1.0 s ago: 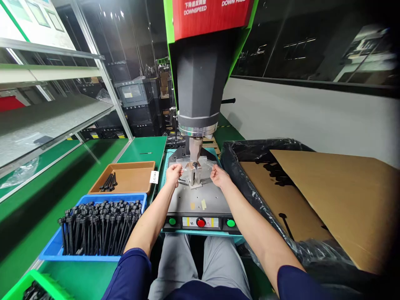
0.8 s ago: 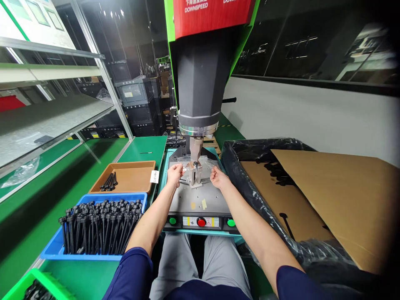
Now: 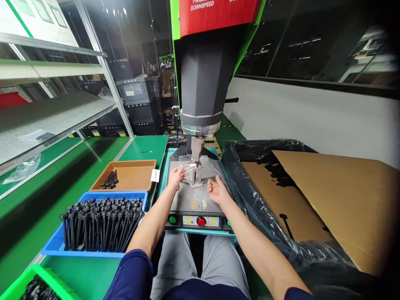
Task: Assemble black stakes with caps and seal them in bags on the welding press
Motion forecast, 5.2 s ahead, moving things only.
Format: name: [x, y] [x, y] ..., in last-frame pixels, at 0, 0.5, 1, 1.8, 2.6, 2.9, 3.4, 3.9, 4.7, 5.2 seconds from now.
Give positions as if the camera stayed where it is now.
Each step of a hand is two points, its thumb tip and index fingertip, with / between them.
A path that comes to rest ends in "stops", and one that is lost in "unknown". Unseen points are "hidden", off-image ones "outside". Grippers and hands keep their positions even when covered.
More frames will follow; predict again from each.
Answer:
black stake with cap: hidden hidden hidden hidden hidden hidden hidden [202, 191] [207, 204] [142, 219]
left hand: [183, 165]/[183, 169] [170, 212]/[163, 204] [170, 218]/[164, 207] [169, 215]/[165, 207] unknown
right hand: [215, 175]/[210, 180] [229, 213]/[232, 208] [232, 222]/[240, 211] [231, 222]/[241, 211] [202, 194]/[203, 188] [199, 178]/[199, 174] [196, 163]/[195, 161] [203, 182]/[204, 180] [204, 199]/[206, 194] [201, 208]/[200, 206]

